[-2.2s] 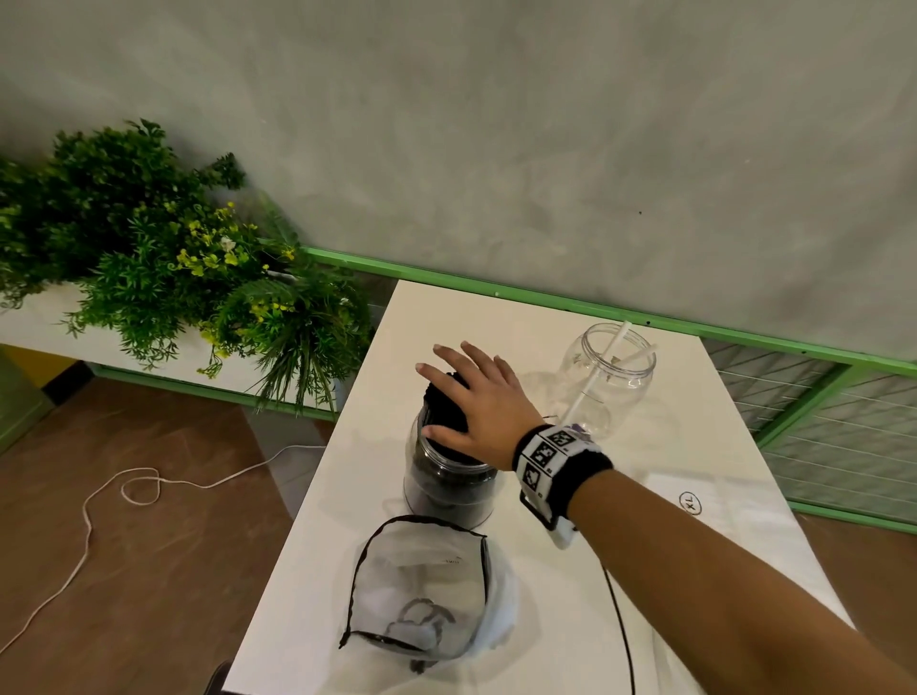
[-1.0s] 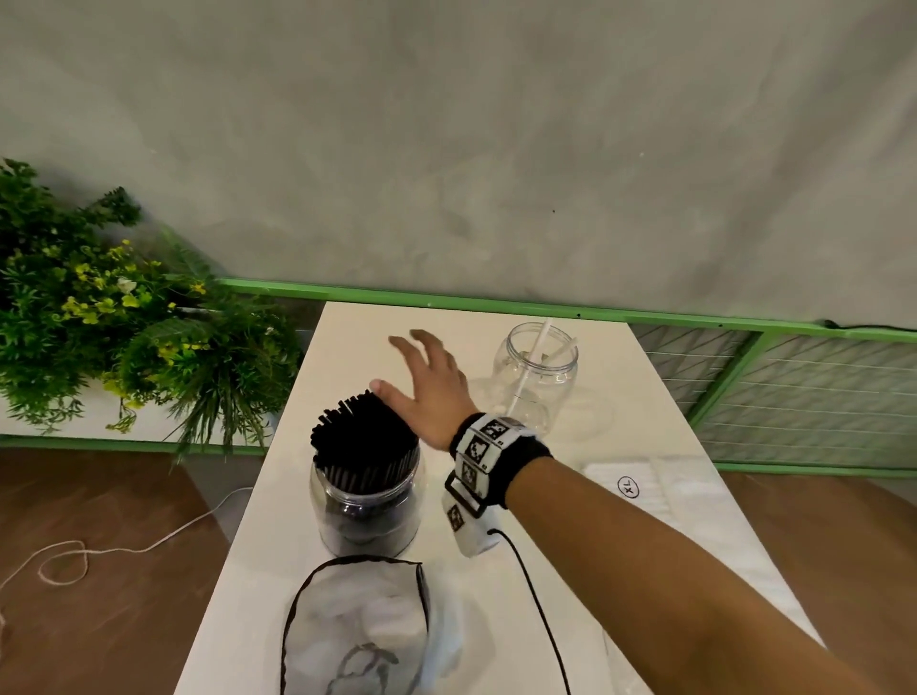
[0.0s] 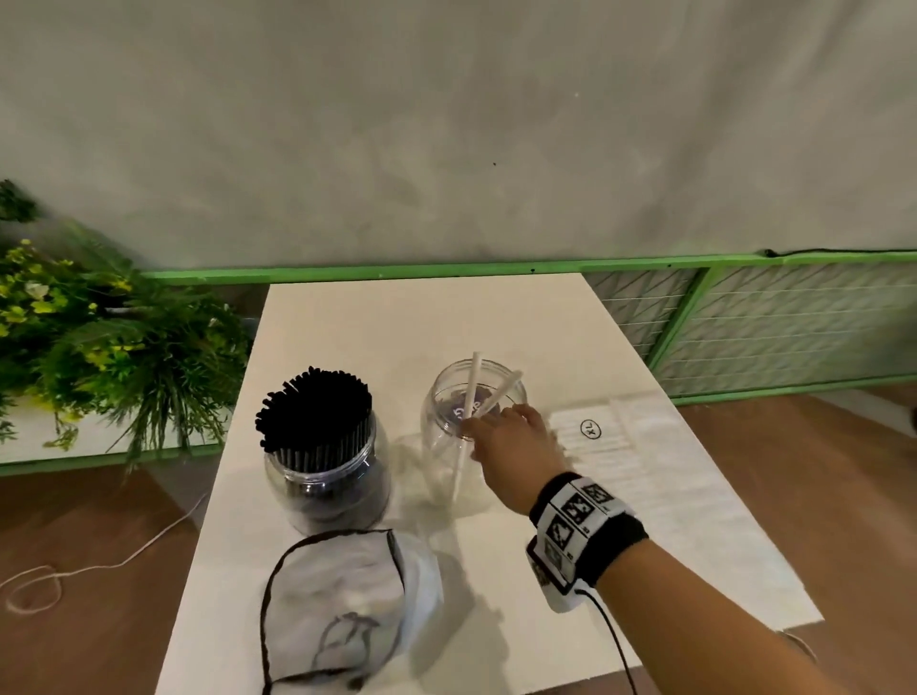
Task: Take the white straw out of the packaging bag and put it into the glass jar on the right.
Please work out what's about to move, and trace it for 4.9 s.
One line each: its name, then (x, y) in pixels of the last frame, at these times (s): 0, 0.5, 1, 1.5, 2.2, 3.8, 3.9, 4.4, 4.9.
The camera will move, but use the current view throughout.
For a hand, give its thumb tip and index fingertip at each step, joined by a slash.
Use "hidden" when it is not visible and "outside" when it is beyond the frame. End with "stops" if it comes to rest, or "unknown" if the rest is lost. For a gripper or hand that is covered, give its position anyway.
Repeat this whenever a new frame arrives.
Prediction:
clear glass jar: (476, 410) (470, 460) stops
clear plastic bag of white straws: (685, 502) (685, 502) (685, 502) (685, 502) (685, 502) hidden (678, 447) (709, 492) (696, 474)
single white straw: (494, 397) hidden hidden hidden (473, 419) stops

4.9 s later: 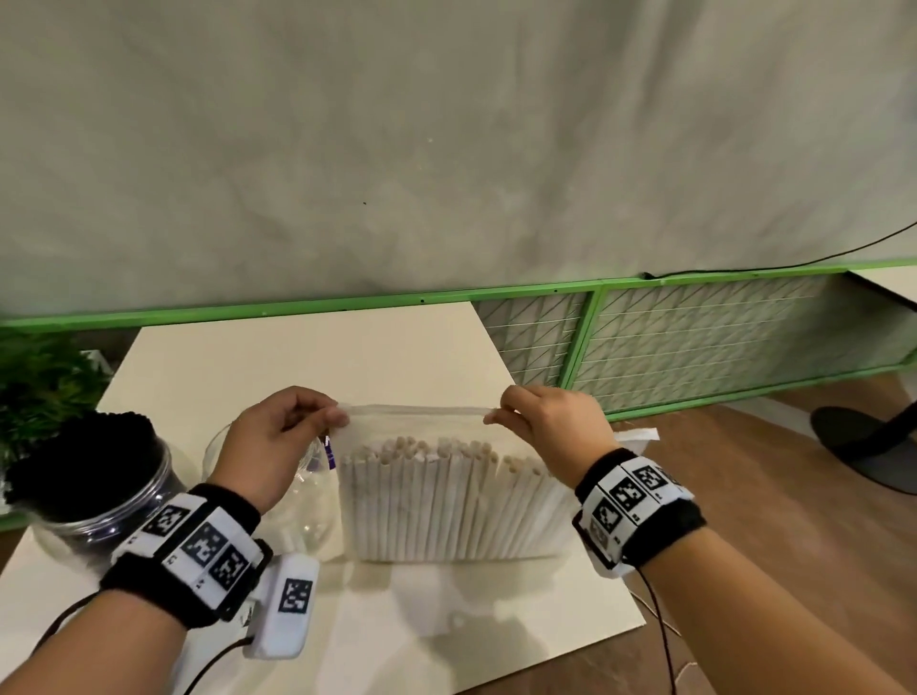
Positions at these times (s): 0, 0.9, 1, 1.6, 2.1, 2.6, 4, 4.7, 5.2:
clear plastic bag of white straws: (451, 487) (402, 497) (409, 488) (439, 481) (477, 490) (460, 391) (414, 459) (410, 476) (413, 475)
left hand: (333, 412)/(334, 413) (298, 414)/(306, 420) (279, 409)/(286, 417) (358, 405)/(340, 343) (453, 467)/(444, 441) (413, 405)/(402, 383) (345, 437)/(347, 446) (296, 421)/(328, 411) (296, 436)/(313, 442)
right hand: (489, 409)/(514, 416) (365, 409)/(359, 422) (413, 398)/(410, 412) (586, 415)/(572, 409) (614, 428)/(592, 415) (570, 410)/(588, 412) (517, 398)/(508, 387) (541, 363)/(520, 375) (536, 378)/(519, 385)

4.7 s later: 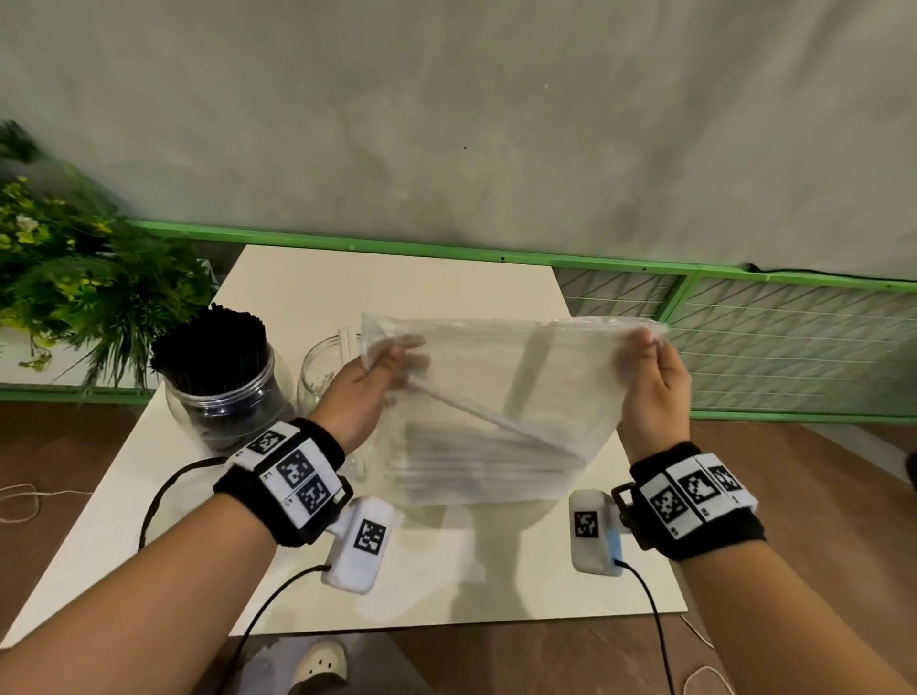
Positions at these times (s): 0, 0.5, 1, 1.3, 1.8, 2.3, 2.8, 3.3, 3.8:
clear plastic bag of white straws: (494, 413) (493, 415) (493, 413) (492, 415) (503, 410) (374, 407) (179, 370) (204, 435) (195, 440)
left hand: (399, 341)/(427, 338) (391, 357)/(405, 366) (408, 352)/(412, 358) (445, 358)/(444, 368) (415, 415)/(378, 365) (366, 423)/(346, 378) (147, 393)/(145, 336) (166, 452)/(185, 421) (103, 387)/(112, 367)
right hand: (646, 328)/(621, 336) (635, 344)/(614, 348) (627, 335)/(647, 298) (437, 458)/(478, 333) (534, 402)/(526, 403) (396, 402)/(391, 361) (183, 415)/(178, 398) (244, 462)/(236, 474) (250, 475)/(249, 451)

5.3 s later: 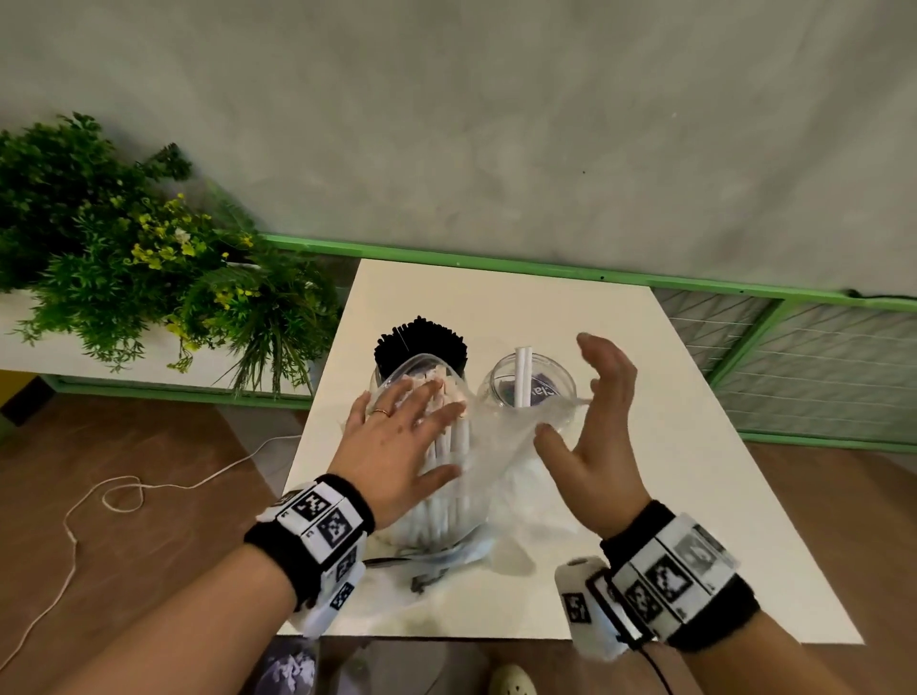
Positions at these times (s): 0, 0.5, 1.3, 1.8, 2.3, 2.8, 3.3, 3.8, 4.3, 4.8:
clear plastic bag of white straws: (451, 473) (448, 467) (441, 476) (436, 474) (430, 477) (420, 476) (415, 479) (422, 480) (429, 481) (432, 480)
left hand: (461, 466)/(459, 405) (465, 476)/(448, 379) (474, 438)/(428, 385) (434, 385)/(434, 370) (415, 393)/(423, 408) (346, 428)/(357, 408) (343, 482)/(364, 423) (351, 434)/(362, 440) (346, 466)/(359, 449) (353, 451)/(362, 458)
right hand: (545, 428)/(570, 345) (482, 442)/(491, 366) (448, 455)/(464, 389) (444, 459)/(460, 393) (443, 470)/(455, 401) (447, 463)/(457, 397) (453, 482)/(465, 435) (472, 497)/(492, 477) (469, 483)/(481, 460) (490, 449)/(468, 424)

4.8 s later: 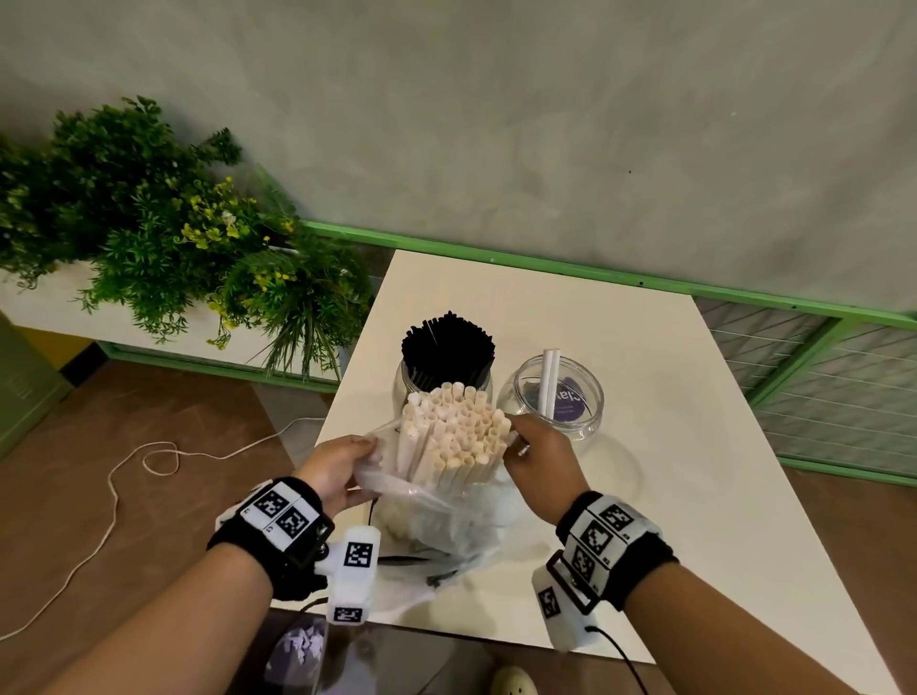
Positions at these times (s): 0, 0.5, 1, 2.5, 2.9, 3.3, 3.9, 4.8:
clear plastic bag of white straws: (447, 476) (449, 480) (441, 488) (463, 518) (464, 519) (465, 521) (456, 517) (463, 526)
left hand: (372, 439)/(380, 448) (402, 476)/(399, 418) (439, 499)/(412, 445) (493, 439)/(491, 419) (490, 444)/(488, 426) (487, 447)/(484, 427) (476, 441)/(473, 422) (492, 447)/(490, 429)
right hand: (509, 451)/(488, 423) (491, 478)/(491, 421) (465, 486)/(470, 439) (486, 524)/(487, 499) (490, 544)/(511, 474) (499, 558)/(497, 479) (501, 546)/(487, 512) (483, 589)/(490, 472)

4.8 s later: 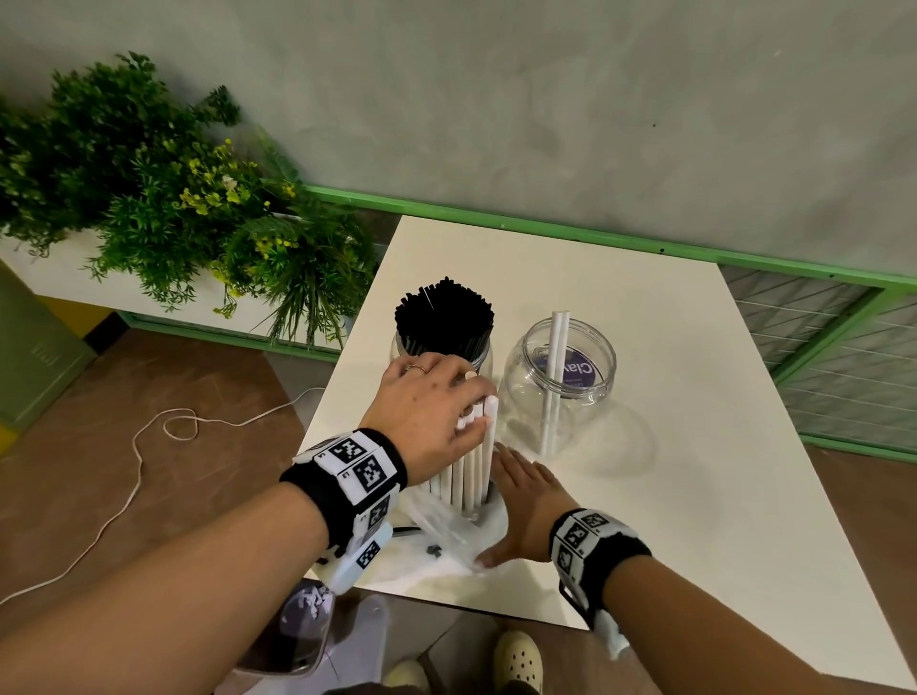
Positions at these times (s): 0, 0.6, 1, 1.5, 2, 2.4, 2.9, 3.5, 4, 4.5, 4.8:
clear plastic bag of white straws: (456, 499) (463, 488) (468, 486) (475, 491) (477, 500) (470, 492) (460, 492) stops
handful of white straws: hidden hidden hidden hidden hidden hidden hidden (498, 428) (492, 432) (521, 418) (550, 388)
left hand: (484, 420)/(484, 401) (481, 417)/(481, 398) (479, 411)/(478, 391) (481, 423)/(482, 403) (492, 427)/(492, 409) (484, 440)/(483, 384) (477, 445)/(478, 379) (478, 422)/(471, 401) (470, 414)/(464, 399) stops
right hand: (477, 561)/(489, 445) (504, 501)/(520, 456) (520, 479)/(517, 462) (548, 510)/(530, 490) (508, 542)/(511, 456) (512, 543)/(522, 479) (463, 463)/(462, 418) (459, 442)/(462, 410) (464, 436)/(469, 410) (515, 402)/(525, 359) (568, 347)/(583, 306)

